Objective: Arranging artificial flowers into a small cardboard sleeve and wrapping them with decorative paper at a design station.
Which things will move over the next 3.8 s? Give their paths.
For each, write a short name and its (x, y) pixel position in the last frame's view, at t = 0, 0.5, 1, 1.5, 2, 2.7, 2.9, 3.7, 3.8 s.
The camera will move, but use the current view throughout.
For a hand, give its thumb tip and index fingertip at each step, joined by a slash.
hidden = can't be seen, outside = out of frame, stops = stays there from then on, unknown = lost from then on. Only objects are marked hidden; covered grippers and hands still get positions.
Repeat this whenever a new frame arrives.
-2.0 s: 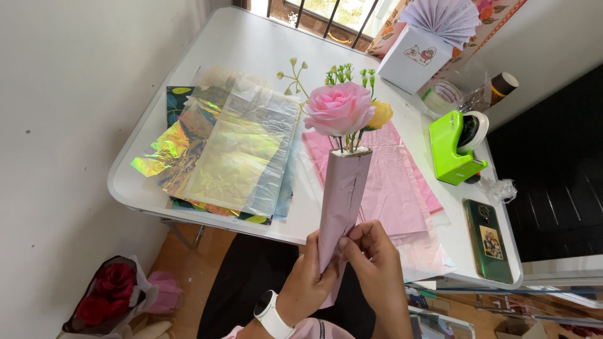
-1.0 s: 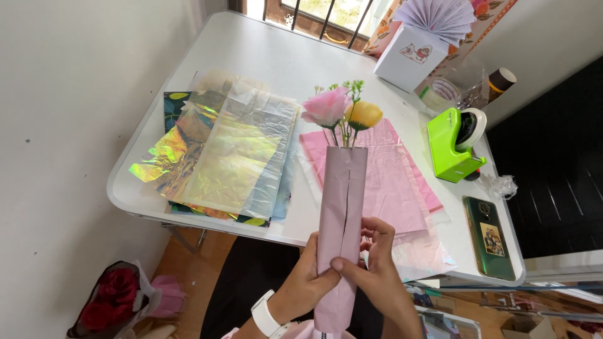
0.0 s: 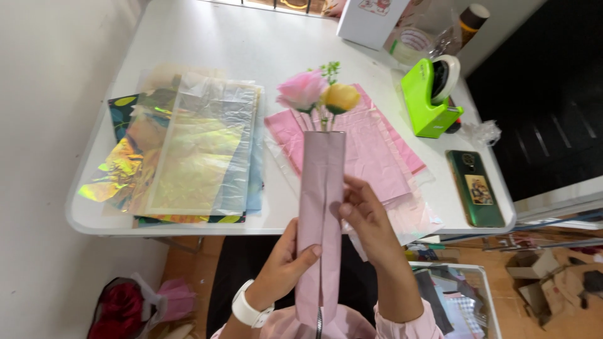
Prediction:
pink-wrapped sleeve with artificial flowers: (322, 193) (298, 183) (303, 185) (304, 182) (300, 181) (306, 180) stops
left hand: (319, 247)/(321, 224) (308, 232)/(311, 208) (321, 248)/(311, 213) (321, 248)/(315, 220) (322, 243)/(312, 213) (325, 248)/(316, 218) (323, 251)/(313, 215) (322, 248)/(307, 214) (322, 248)/(307, 213)
right hand: (347, 199)/(345, 179) (336, 244)/(333, 206) (403, 177)/(401, 152) (458, 98)/(456, 102) (438, 129)/(437, 129) (341, 229)/(334, 222) (327, 221)/(320, 210) (319, 211)/(325, 184) (319, 211)/(326, 186)

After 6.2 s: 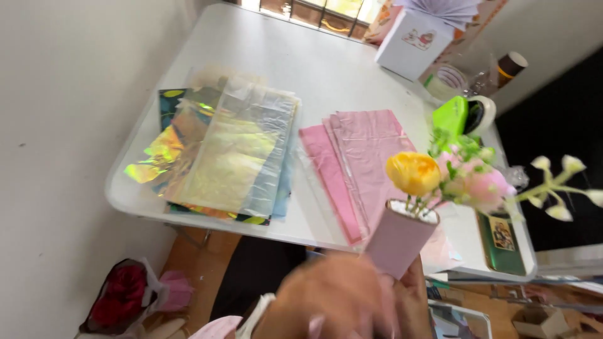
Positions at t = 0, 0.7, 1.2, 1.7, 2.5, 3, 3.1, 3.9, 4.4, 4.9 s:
pink-wrapped sleeve with artificial flowers: (401, 237) (378, 248) (305, 211) (323, 207) (339, 215) (334, 172) (334, 172) (334, 172) (334, 172) hidden
iridescent pale pink wrapping sheet: (439, 252) (439, 252) (439, 252) (402, 238) (442, 200) (372, 211) (364, 212) (318, 207) (326, 194) (336, 197)
matte pink paper sheet: (373, 160) (373, 160) (373, 160) (419, 159) (423, 180) (426, 193) stops
stack of folded pink paper sheets: (370, 173) (370, 173) (370, 173) (422, 170) (433, 206) stops
left hand: (311, 329)/(350, 338) (341, 267)/(349, 243) (293, 225)/(294, 209) (312, 215)/(304, 181) (333, 205)/(337, 190) (319, 230)/(317, 214) (309, 228)/(302, 212) (277, 211)/(302, 196) (312, 235)/(315, 203) (316, 234)/(318, 214)
right hand: (383, 276)/(390, 243) (365, 273)/(386, 230) (363, 221)/(374, 196) (420, 214)/(424, 188) (500, 269)/(494, 255) (391, 307)/(359, 261) (404, 257)/(417, 225) (346, 231)/(344, 205) (361, 239)/(350, 223) (357, 234)/(374, 208)

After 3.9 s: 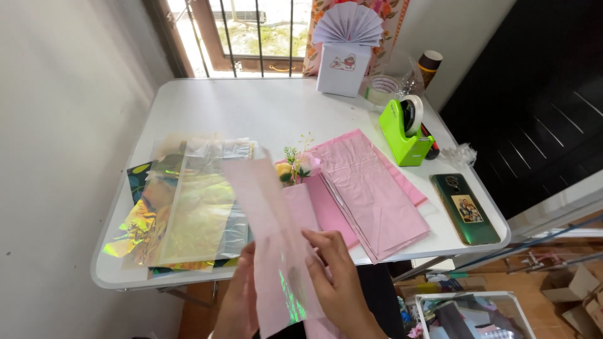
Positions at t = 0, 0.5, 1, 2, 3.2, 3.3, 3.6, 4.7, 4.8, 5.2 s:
iridescent pale pink wrapping sheet: (275, 243) (284, 227) (299, 226) (303, 232) (302, 213) (299, 214) (295, 216) (306, 212) (303, 212) (293, 216)
left hand: (246, 257)/(269, 236) (282, 270)/(282, 239) (291, 267)/(292, 247) (287, 266)/(266, 240) (286, 252)/(282, 239) (289, 253)/(286, 236) (289, 254)/(285, 237) (311, 265)/(308, 242) (311, 267)/(311, 245) (302, 266)/(296, 236)
right hand: (310, 257)/(302, 233) (326, 260)/(314, 248) (328, 255)/(338, 226) (341, 252)/(343, 244) (335, 270)/(349, 231) (336, 269)/(343, 238) (316, 283)/(323, 249) (342, 248)/(353, 244) (339, 250)/(350, 246) (333, 263)/(333, 250)

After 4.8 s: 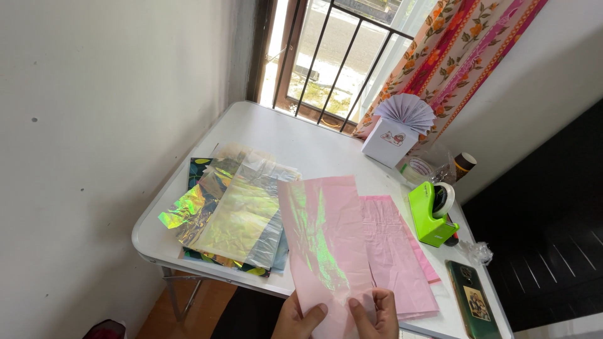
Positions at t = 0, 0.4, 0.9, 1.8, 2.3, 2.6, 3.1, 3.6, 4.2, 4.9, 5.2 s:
iridescent pale pink wrapping sheet: (326, 252) (318, 252) (311, 250) (346, 256) (365, 265) (374, 272) (374, 274) (377, 281) (387, 286) (324, 252) (311, 244)
left hand: (325, 305)/(327, 285) (318, 301)/(318, 271) (317, 301)/(319, 272) (335, 331)/(342, 295) (340, 338)/(348, 318) (337, 318)/(346, 319) (343, 335)/(346, 320) (338, 332)/(333, 308) (340, 337)/(334, 291) (317, 307)/(314, 281) (310, 298)/(313, 281)
right hand: (352, 300)/(362, 299) (345, 309)/(348, 297) (337, 317)/(332, 296) (358, 305)/(357, 309) (374, 299)/(373, 295) (382, 301)/(383, 307) (389, 300)/(387, 312) (390, 303)/(389, 311) (411, 298)/(412, 300) (326, 324)/(328, 306) (337, 318)/(338, 299)

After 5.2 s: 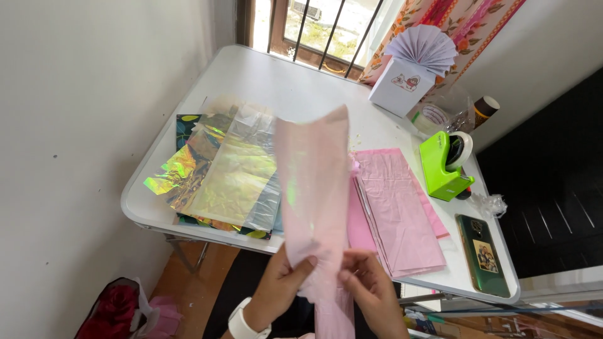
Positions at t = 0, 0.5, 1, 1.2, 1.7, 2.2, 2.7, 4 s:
pink-wrapped sleeve with artificial flowers: (335, 318) (342, 226) (340, 236) (341, 235) (334, 244) (342, 286) (329, 249) (387, 222)
iridescent pale pink wrapping sheet: (315, 202) (245, 168) (311, 135) (324, 136) (323, 147) (385, 211) (302, 167) (299, 198)
left hand: (314, 258)/(317, 240) (270, 227)/(255, 199) (323, 222)/(317, 185) (325, 225)/(332, 199) (331, 251)/(335, 221) (337, 292)/(348, 263) (321, 250)/(308, 213) (324, 223)/(318, 193)
right hand: (343, 275)/(344, 257) (326, 253)/(359, 214) (325, 296)/(355, 259) (323, 292)/(353, 255) (318, 293)/(344, 261) (351, 294)/(347, 266) (324, 290)/(358, 243) (386, 229)/(396, 204)

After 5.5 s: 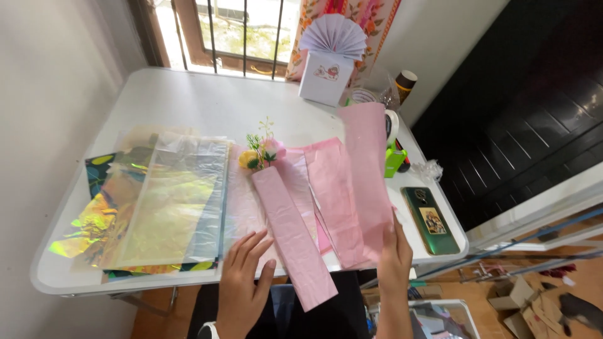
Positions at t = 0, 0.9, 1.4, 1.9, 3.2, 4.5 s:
matte pink paper sheet: (369, 179) (272, 238) (283, 234) (250, 245) (235, 233) (341, 202)
left hand: (271, 261)/(273, 240) (272, 268)/(278, 246) (273, 265)/(273, 245) (291, 284)/(287, 246) (290, 284)/(285, 245) (237, 257)/(224, 219)
right hand: (390, 222)/(391, 207) (324, 258)/(329, 237) (318, 260)/(317, 246) (325, 262)/(330, 236) (304, 276)/(311, 237) (374, 211)/(391, 186)

